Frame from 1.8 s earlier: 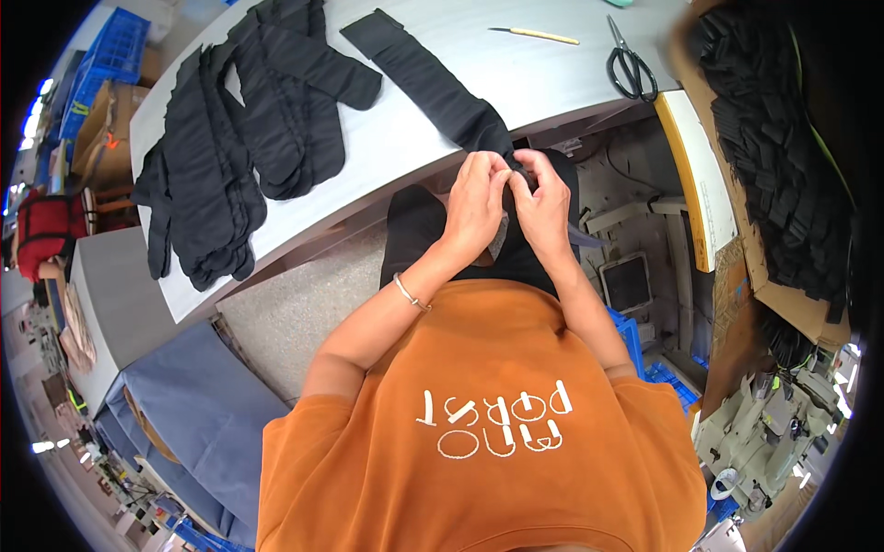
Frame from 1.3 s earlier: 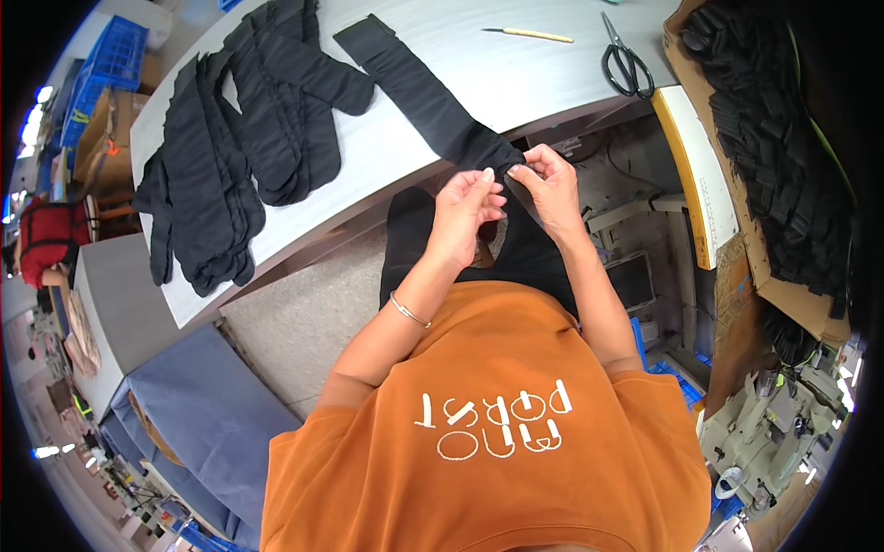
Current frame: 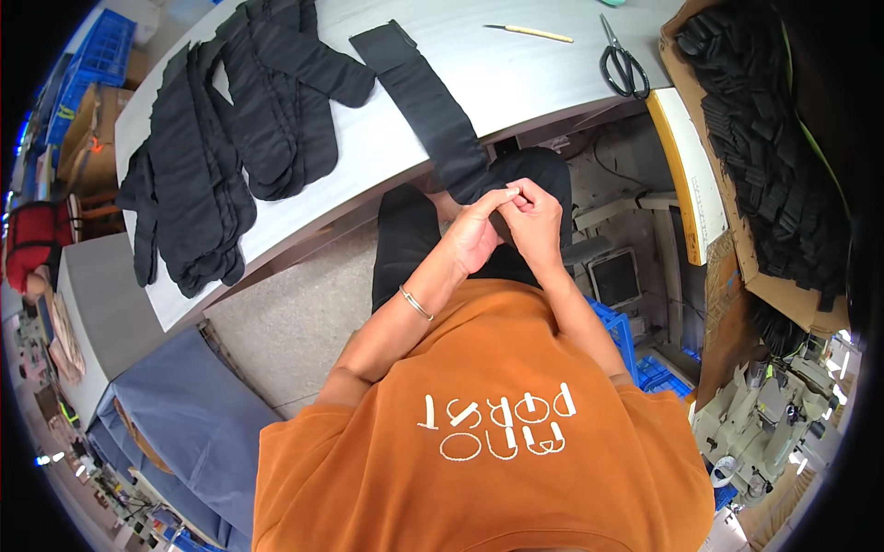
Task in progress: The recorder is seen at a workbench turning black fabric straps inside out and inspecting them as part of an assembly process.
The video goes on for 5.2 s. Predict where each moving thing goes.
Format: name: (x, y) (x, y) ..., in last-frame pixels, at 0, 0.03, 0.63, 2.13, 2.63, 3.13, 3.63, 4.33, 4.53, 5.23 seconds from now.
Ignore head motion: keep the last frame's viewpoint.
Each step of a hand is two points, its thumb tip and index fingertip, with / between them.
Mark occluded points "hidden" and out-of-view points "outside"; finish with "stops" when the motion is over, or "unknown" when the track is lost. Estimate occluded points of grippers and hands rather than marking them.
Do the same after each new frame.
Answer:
black fabric strap sleeve: (434, 116) (432, 117) (427, 109) (424, 95) (417, 97) (420, 83) (422, 91) (406, 74) (396, 70) (406, 60)
gray foam padding strip: hidden hidden hidden hidden hidden hidden (509, 178) (549, 244) (566, 250) (514, 185)
left hand: (506, 188)/(518, 200) (504, 183)/(519, 196) (492, 171)/(505, 170) (468, 172)/(459, 178) (488, 157)/(497, 161) (478, 131)/(496, 139) (483, 138)/(499, 146) (463, 117)/(468, 122) (462, 115)/(468, 118) (462, 110)/(468, 117)
right hand: (501, 197)/(505, 191) (501, 196)/(505, 190) (502, 197)/(510, 188) (492, 173)/(496, 162) (486, 167)/(521, 140) (489, 158)/(500, 136) (504, 196)/(491, 164) (486, 190)/(479, 164) (497, 185)/(477, 151) (466, 154)/(465, 144)

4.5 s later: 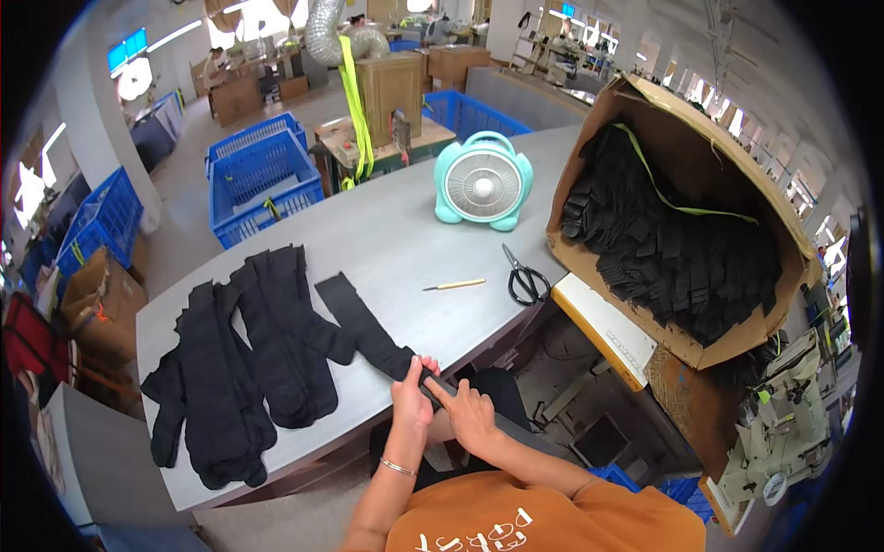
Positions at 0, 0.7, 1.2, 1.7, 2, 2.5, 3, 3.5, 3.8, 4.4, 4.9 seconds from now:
black fabric strap sleeve: (369, 331) (374, 322) (374, 325) (377, 340) (381, 337) (400, 352) (393, 352) (395, 361) (409, 363) stops
gray foam padding strip: (518, 432) (466, 400) (432, 377) (443, 390) (443, 390) (442, 390) (441, 390) (508, 437) (515, 442) (511, 434) (462, 408)
left hand: (418, 359)/(423, 360) (418, 355)/(423, 359) (415, 355)/(420, 358) (414, 355)/(418, 356) (432, 367)/(438, 369) (441, 376)/(454, 381) (422, 357)/(432, 364) (423, 365)/(432, 369) (436, 368)/(442, 370) stops
right hand: (454, 403)/(434, 382) (428, 386)/(426, 379) (435, 393)/(423, 372) (453, 411)/(432, 383) (437, 396)/(432, 386) (459, 410)/(449, 394) (451, 403)/(440, 388) (445, 418)/(446, 404) (457, 417)/(460, 404) (467, 420)/(456, 397) (465, 425)/(447, 398)

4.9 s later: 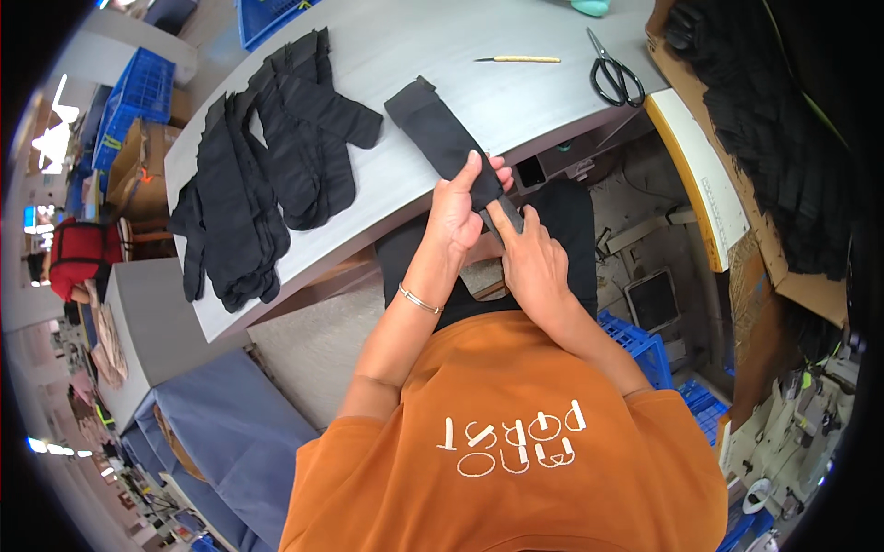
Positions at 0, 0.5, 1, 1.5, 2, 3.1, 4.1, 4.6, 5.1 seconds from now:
black fabric strap sleeve: (445, 141) (430, 124) (450, 146) (450, 122) (445, 150) (464, 140) (465, 161) (466, 160) (465, 154)
gray foam padding strip: (511, 217) (501, 204) (514, 222) (514, 208) (507, 228) (508, 262) (501, 284) (502, 282) (494, 276)
left hand: (479, 155)/(493, 163) (466, 148)/(487, 162) (485, 168)/(498, 176) (486, 154)/(500, 167) (479, 167)/(494, 175) (486, 167)/(504, 176) (487, 210)/(510, 217) (446, 188)/(506, 189) (482, 184)/(503, 191)
right hand: (511, 239)/(493, 200) (509, 229)/(491, 195) (512, 240)/(503, 216) (513, 235)/(501, 198) (513, 255)/(498, 211) (431, 85)/(447, 98) (433, 89)/(453, 100) (434, 87)/(457, 97) (436, 84)/(456, 92)

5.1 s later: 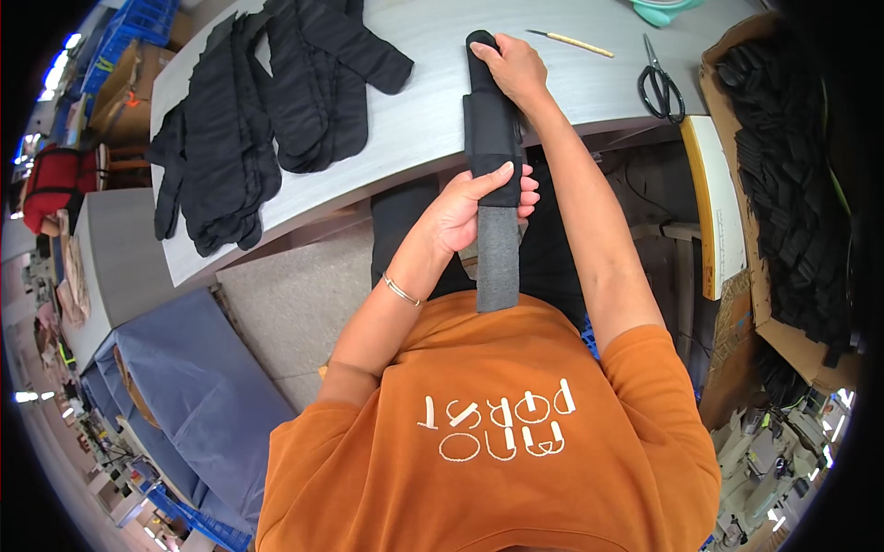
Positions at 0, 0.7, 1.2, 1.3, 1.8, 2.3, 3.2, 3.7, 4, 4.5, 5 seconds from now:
black fabric strap sleeve: (492, 124) (464, 112) (454, 114) (455, 122) (488, 113) (474, 128) (482, 129) (484, 123) (478, 123) (479, 124) (477, 142)
gray foam padding strip: (497, 258) (520, 241) (511, 244) (502, 254) (491, 259) (499, 270) (510, 269) (511, 260) (503, 262) (507, 261) (500, 279)
left hand: (509, 161)/(526, 172) (496, 136)/(509, 138) (485, 149)/(506, 154) (483, 156)/(497, 162) (509, 161)/(519, 174) (509, 192)/(514, 204) (511, 191)/(525, 205) (456, 147)/(524, 161) (481, 145)/(519, 163) (475, 140)/(520, 163) (508, 209)/(515, 224)
right hand: (473, 45)/(490, 58) (506, 216)/(508, 223) (501, 228)/(496, 238) (491, 237)/(490, 246) (487, 55)/(487, 73) (459, 52)/(473, 69) (454, 47)/(472, 62) (457, 43)/(476, 64) (452, 46)/(473, 57) stops

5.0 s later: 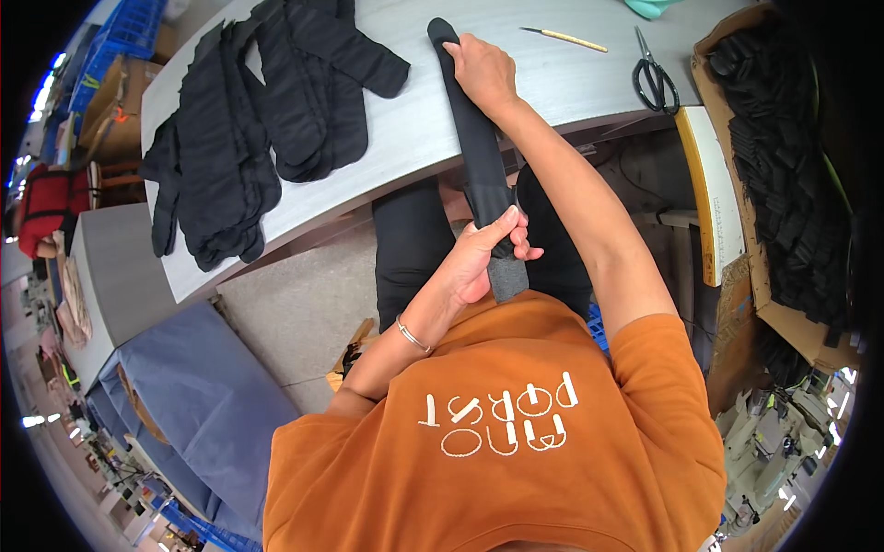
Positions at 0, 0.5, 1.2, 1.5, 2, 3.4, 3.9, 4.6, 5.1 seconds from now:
black fabric strap sleeve: (478, 141) (475, 135) (465, 142) (465, 147) (452, 137) (486, 101) (463, 143) (437, 154) (440, 169)
left hand: (514, 207)/(520, 223) (515, 200)/(526, 210) (497, 239)/(509, 237) (486, 220)/(500, 217) (463, 300)/(479, 288) (496, 196)/(480, 198) (496, 148)/(495, 145) (306, 100)/(360, 60) (381, 105)/(391, 86)
right hand: (445, 45)/(464, 56) (433, 34)/(451, 42) (437, 30)/(453, 39) (435, 31)/(449, 35) (437, 19)/(453, 28) (505, 195)/(499, 205) (521, 244)/(527, 256) (509, 244)/(515, 239) (484, 230)/(487, 211)

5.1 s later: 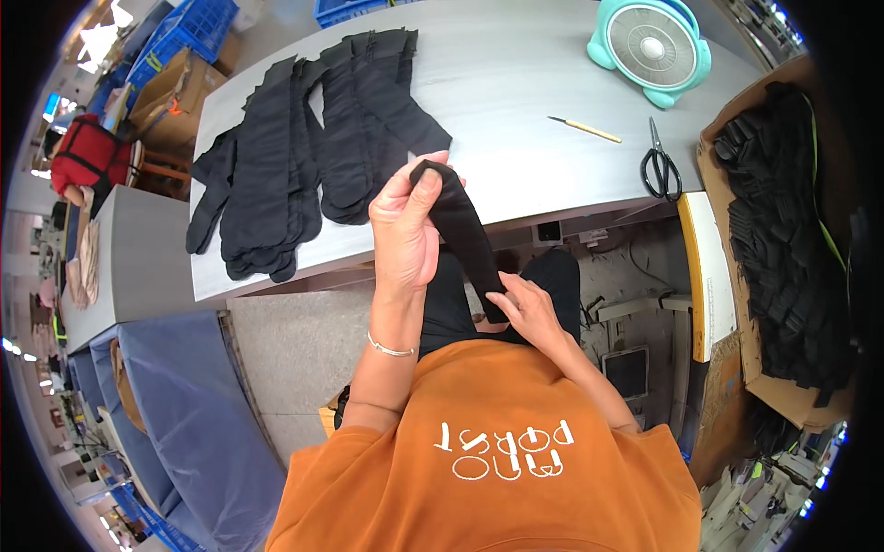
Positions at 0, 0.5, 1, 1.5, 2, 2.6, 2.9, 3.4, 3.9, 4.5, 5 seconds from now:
black fabric strap sleeve: (466, 235) (473, 239) (512, 240) (512, 237) (504, 239) (511, 251) (510, 257) (510, 259) (504, 262) (499, 267) (494, 259)
left hand: (430, 173)/(439, 159) (460, 183)/(467, 176) (485, 212)/(518, 184) (512, 200)/(518, 185) (513, 213)/(514, 198) (510, 216)/(522, 206) (501, 215)/(524, 208) (509, 217)/(519, 212) (506, 222)/(515, 214) (501, 230)/(509, 221) (493, 216)/(505, 211)
right hand: (494, 295)/(499, 279) (477, 280)/(474, 267) (525, 239)/(501, 256) (520, 261)/(508, 247) (516, 245)/(516, 228) (522, 244)/(518, 238) (522, 247)/(518, 245) (517, 248)/(519, 251) (514, 250)/(514, 257) (505, 255)/(512, 262) (498, 243)/(505, 246)

